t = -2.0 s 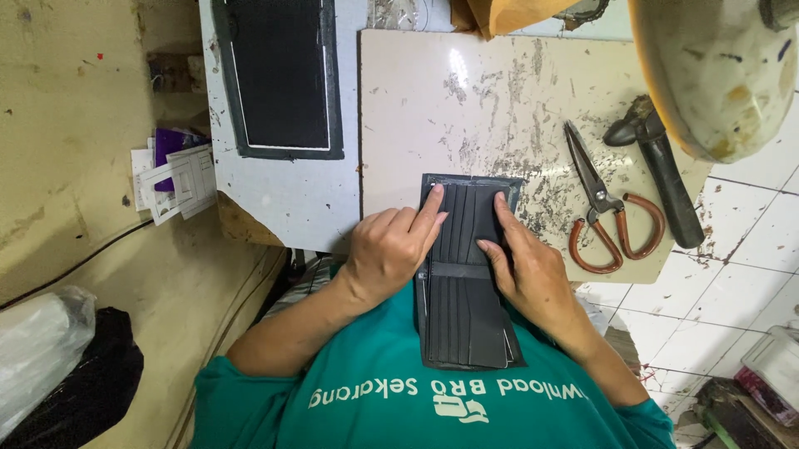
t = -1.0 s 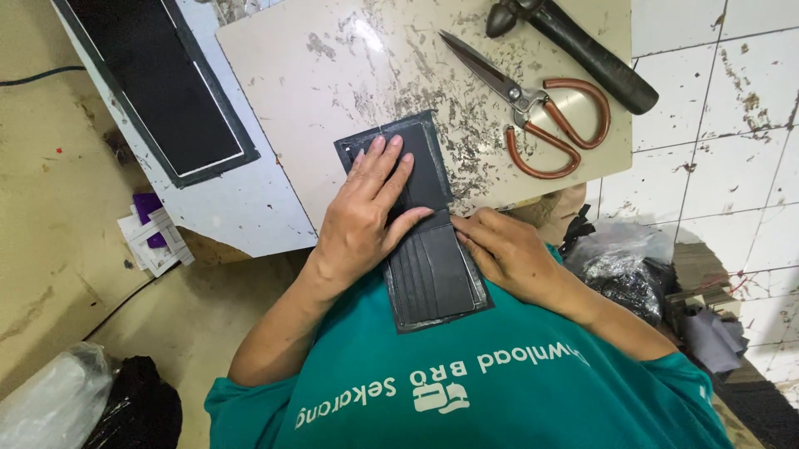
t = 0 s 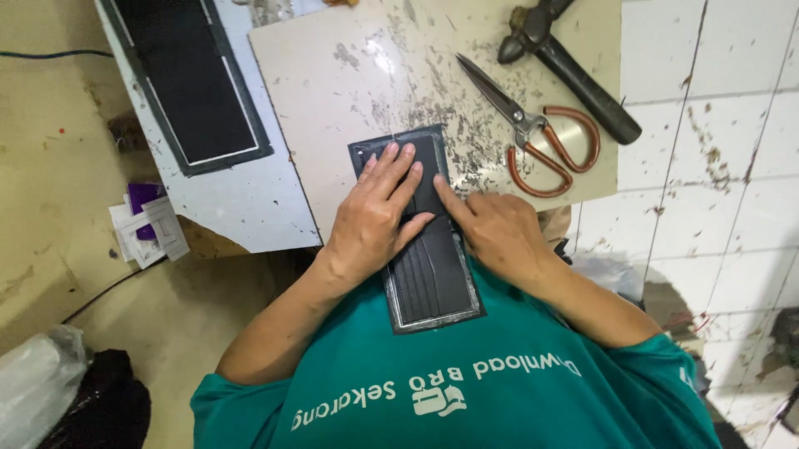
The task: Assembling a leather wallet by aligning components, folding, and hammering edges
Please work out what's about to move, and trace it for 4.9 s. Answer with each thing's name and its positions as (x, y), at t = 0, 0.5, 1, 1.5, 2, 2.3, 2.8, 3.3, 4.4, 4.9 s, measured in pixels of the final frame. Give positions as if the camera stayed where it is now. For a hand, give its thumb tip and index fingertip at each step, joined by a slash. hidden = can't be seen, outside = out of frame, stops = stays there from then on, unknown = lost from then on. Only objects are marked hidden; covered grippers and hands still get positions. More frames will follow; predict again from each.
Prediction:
dark ball-peen hammer: (574, 75) (558, 61) (428, 149) (405, 158) (430, 152) (440, 148) (437, 151) (462, 153) (496, 236) (475, 224)
left hand: (434, 213)/(422, 167) (431, 216)/(420, 181) (429, 216)/(421, 178) (426, 211)/(414, 199) (428, 221)/(418, 189) (429, 218)/(422, 184) (427, 219)/(420, 180) (425, 217)/(421, 179) (420, 220)/(421, 185) (419, 221)/(419, 186)
right hand: (467, 212)/(440, 180) (531, 86)/(552, 46) (408, 161)/(391, 132) (389, 161)/(372, 130) (415, 164)/(400, 133) (426, 161)/(414, 125) (419, 161)/(416, 126) (448, 162)/(443, 125) (490, 250)/(485, 219) (467, 230)/(462, 203)

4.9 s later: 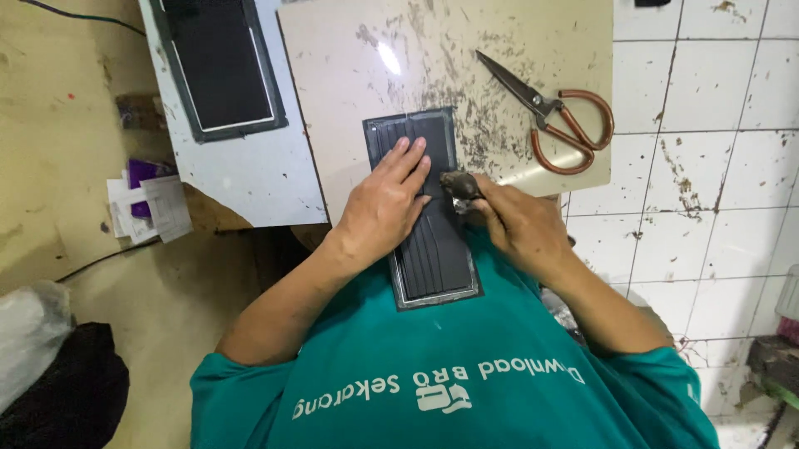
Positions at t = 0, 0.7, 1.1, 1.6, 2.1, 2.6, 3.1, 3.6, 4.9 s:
black leather wallet with card slots: (422, 207) (423, 206) (424, 206) (422, 208) (425, 210) (423, 210) (424, 206) (417, 203) (400, 148)
dark ball-peen hammer: (481, 200) (491, 191) (482, 174) (454, 130) (491, 114) (519, 75) (538, 26) (528, 41) (542, 39)
left hand: (425, 196)/(429, 159) (427, 196)/(429, 158) (427, 196)/(430, 159) (426, 196)/(428, 158) (428, 196)/(429, 162) (424, 202)/(425, 169) (392, 246)/(379, 266) (408, 254)/(394, 245) (389, 115)/(372, 55)
right hand: (475, 201)/(471, 175) (492, 202)/(485, 169) (479, 177)/(472, 148) (447, 133)/(438, 100) (473, 135)/(473, 86) (502, 83)/(516, 75) (512, 19)/(529, 9) (500, 38)/(518, 18) (439, 161)/(439, 128)

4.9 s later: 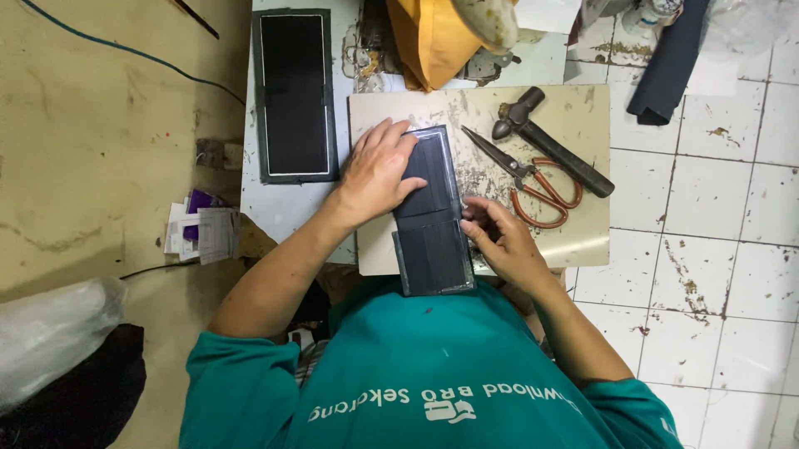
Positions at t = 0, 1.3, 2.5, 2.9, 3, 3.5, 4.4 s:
black leather wallet with card slots: (428, 212) (429, 234) (431, 263) stops
left hand: (422, 186)/(415, 140) (402, 287)/(411, 278) (405, 222)/(396, 230) stops
right hand: (459, 227)/(462, 200) (456, 225)/(454, 221) (451, 239)/(465, 198) (450, 238)/(464, 199) (449, 236)/(462, 198) (449, 236)/(457, 204) (450, 228)/(449, 202)

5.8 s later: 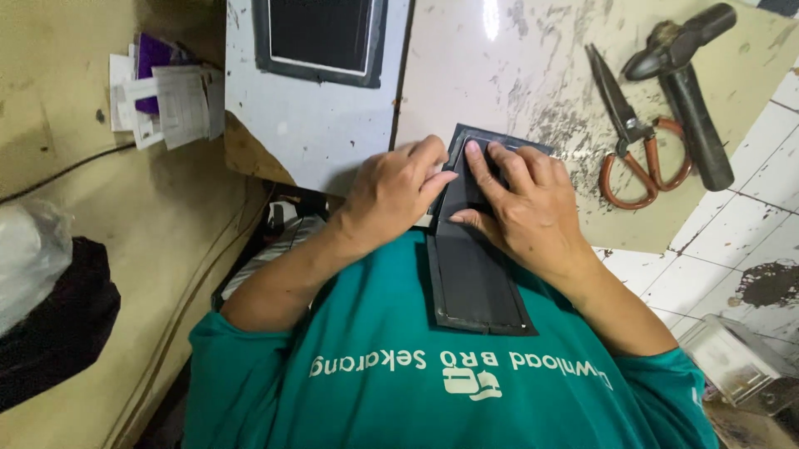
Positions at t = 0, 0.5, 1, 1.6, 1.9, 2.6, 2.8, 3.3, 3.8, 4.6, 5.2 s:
dark ball-peen hammer: (689, 106) (689, 106) (689, 106) (623, 154) (566, 183) (549, 179) (541, 179) (500, 176) (480, 211) (471, 232) (474, 242)
left hand: (452, 176)/(444, 160) (442, 204)/(458, 176) (438, 212)/(461, 170) (437, 210)/(458, 170) (438, 212)/(457, 172) (438, 212)/(458, 173) (436, 211)/(460, 173) (440, 213)/(455, 175) (442, 213)/(432, 156) (430, 164)/(472, 160) (418, 167)/(471, 157)
right hand: (455, 214)/(470, 147) (458, 214)/(469, 149) (470, 208)/(478, 153) (613, 167)/(628, 139) (557, 194)/(568, 163) (545, 188)/(554, 149) (533, 196)/(541, 160) (503, 185)/(496, 145) (480, 218)/(469, 184) (469, 237)/(459, 208) (468, 246)/(454, 222)

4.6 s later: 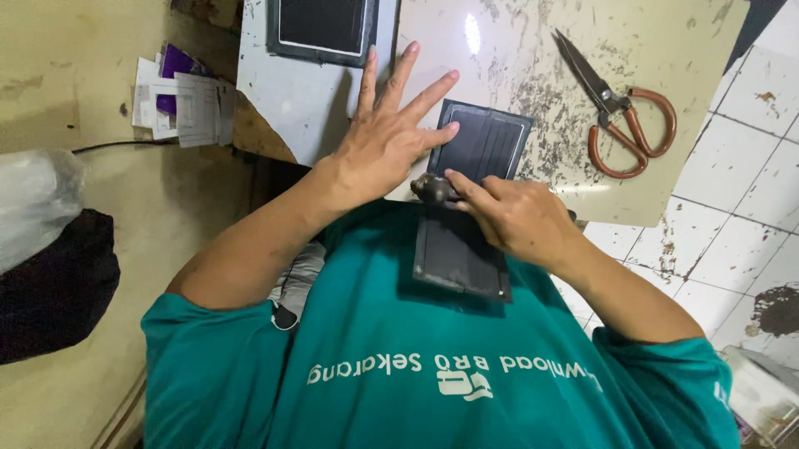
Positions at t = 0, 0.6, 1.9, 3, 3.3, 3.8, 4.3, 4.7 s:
black leather wallet with card slots: (471, 202) (470, 203) (481, 198) (491, 213) (480, 215) (479, 228) (504, 206) (508, 93)
dark ball-peen hammer: (464, 198) (468, 208) (489, 192) (594, 139) (689, 76) (642, 89) (681, 100) (681, 100)
left hand: (422, 135)/(461, 130) (412, 141)/(460, 129) (426, 227)/(435, 232) (418, 306)/(449, 241) (504, 176)/(528, 109) (505, 189)/(507, 134) (503, 156)/(502, 131) (441, 123)/(446, 98)
right hand: (463, 207)/(451, 174) (463, 217)/(447, 187) (488, 197)/(475, 165) (578, 145)/(575, 118) (648, 62)/(674, 33) (608, 78)/(639, 60) (627, 145)/(599, 110) (574, 177)/(548, 117)

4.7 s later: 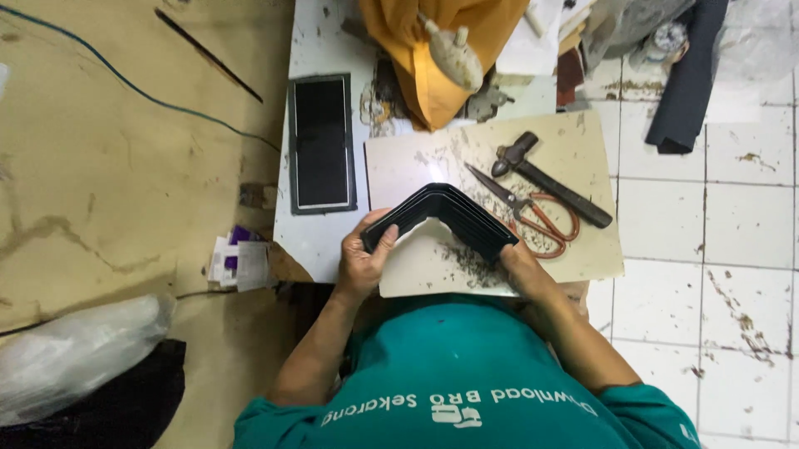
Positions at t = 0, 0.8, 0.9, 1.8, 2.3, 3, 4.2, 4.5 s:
black leather wallet with card slots: (437, 202) (439, 251) (440, 250) (444, 217) (451, 241) (597, 202) hidden hidden
left hand: (397, 229)/(396, 213) (474, 324)/(422, 224) (479, 326)/(424, 224) (428, 253)/(416, 214) (399, 235)/(400, 230) (474, 220)/(478, 209) (505, 198)/(501, 177) (499, 199)/(490, 175)
right hand: (502, 245)/(478, 212) (444, 302)/(450, 222) (441, 302)/(450, 222) (465, 254)/(469, 215) (502, 237)/(498, 231) (660, 233)/(663, 231) (597, 151)/(589, 145) (605, 160)/(604, 143)

